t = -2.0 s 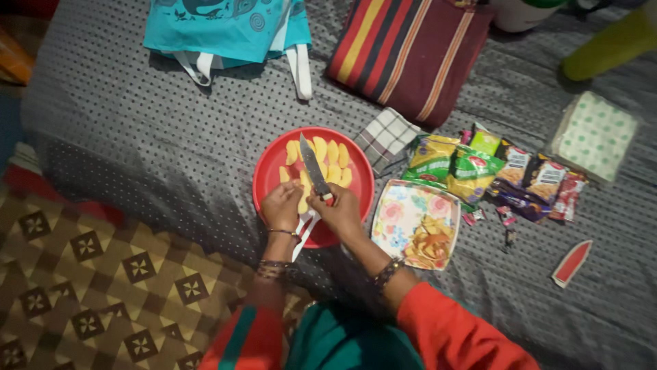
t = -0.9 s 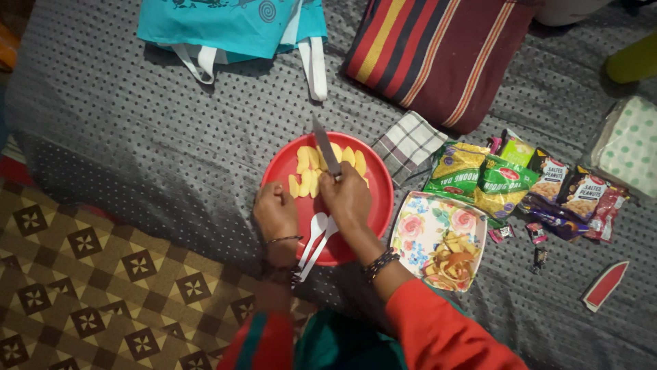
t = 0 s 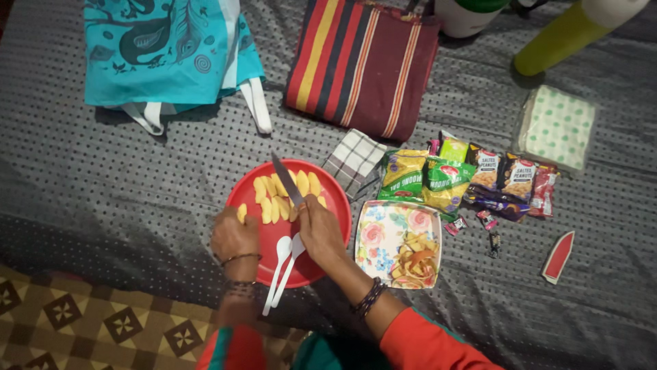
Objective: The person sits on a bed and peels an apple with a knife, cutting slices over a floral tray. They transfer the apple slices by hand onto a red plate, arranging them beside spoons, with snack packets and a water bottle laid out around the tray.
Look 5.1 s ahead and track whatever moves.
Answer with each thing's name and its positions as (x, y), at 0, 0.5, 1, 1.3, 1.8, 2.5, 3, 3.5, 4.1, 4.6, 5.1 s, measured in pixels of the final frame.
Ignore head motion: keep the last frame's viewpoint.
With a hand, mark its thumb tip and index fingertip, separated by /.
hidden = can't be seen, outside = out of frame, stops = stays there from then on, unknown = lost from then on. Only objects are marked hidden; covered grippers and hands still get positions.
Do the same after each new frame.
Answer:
red-handled knife: (298, 200) (289, 210) (310, 201) (312, 201) (309, 206) (301, 246) (297, 244) (300, 238) (319, 221) (332, 213) (349, 231)
peeled apple slice: (242, 213) (259, 220) (286, 209) (298, 208) (301, 209) (293, 248) (293, 242) (282, 239) (248, 212) (243, 209) (251, 198)
left hand: (249, 218)/(237, 216) (258, 226)/(257, 216) (286, 216)/(286, 203) (293, 210)/(295, 202) (295, 213)/(298, 207) (286, 248)/(289, 245) (285, 242)/(284, 241) (281, 246)/(279, 239) (254, 211)/(251, 206) (249, 212)/(240, 210) (245, 201)/(229, 197)
right hand: (302, 203)/(303, 208) (275, 233)/(294, 220) (295, 226)/(320, 215) (301, 221)/(319, 211) (305, 220)/(319, 219) (294, 256)/(312, 261) (293, 254)/(311, 252) (292, 246)/(308, 246) (306, 234)/(315, 232) (333, 221)/(331, 214) (357, 247)/(359, 224)

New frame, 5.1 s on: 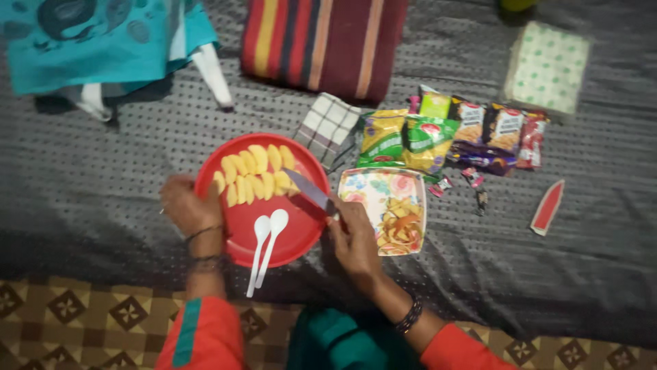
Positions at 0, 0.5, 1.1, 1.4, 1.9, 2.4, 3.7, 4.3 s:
red-handled knife: (326, 205) (386, 208) (386, 201) (393, 206) (404, 215) stops
round red plate: (263, 199) (261, 200) (256, 201) (317, 170) (442, 104) (465, 43) (456, 38) (456, 38)
white plastic spoon: (257, 254) (257, 254) (257, 254) (257, 254) (257, 254) (257, 254) (440, 73) (449, 64)
white plastic spoon: (270, 247) (270, 247) (270, 247) (270, 247) (270, 247) (270, 247) (450, 78) (499, 69)
left hand: (211, 184)/(193, 182) (210, 220)/(200, 221) (190, 224)/(188, 227) (237, 186)/(239, 186) (379, 97)/(378, 100) (420, 38)/(414, 38) (441, 75)/(438, 72) (434, 70)/(428, 68)
right hand: (332, 222)/(333, 197) (386, 222)/(396, 206) (377, 204)/(377, 192) (413, 181)/(415, 170) (532, 124)/(531, 119) (540, 49)/(545, 44) (458, 74)/(469, 68) (506, 75)/(515, 66)

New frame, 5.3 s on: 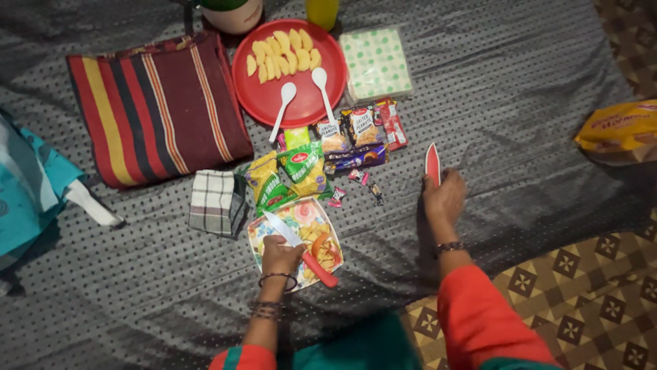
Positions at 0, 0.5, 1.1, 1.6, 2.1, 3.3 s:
red-handled knife: (302, 251) (292, 251) (322, 354) outside outside (320, 302)
red and white knife sheath: (432, 166) (394, 171) (467, 108) (576, 121) (638, 121) (297, 236)
left hand: (309, 241)/(283, 236) (294, 238)/(293, 229) (332, 338)/(333, 261) outside outside (312, 273)/(310, 268)
right hand: (426, 173)/(449, 166) (384, 171)/(375, 170) (520, 114)/(497, 95) outside outside (342, 266)/(347, 243)

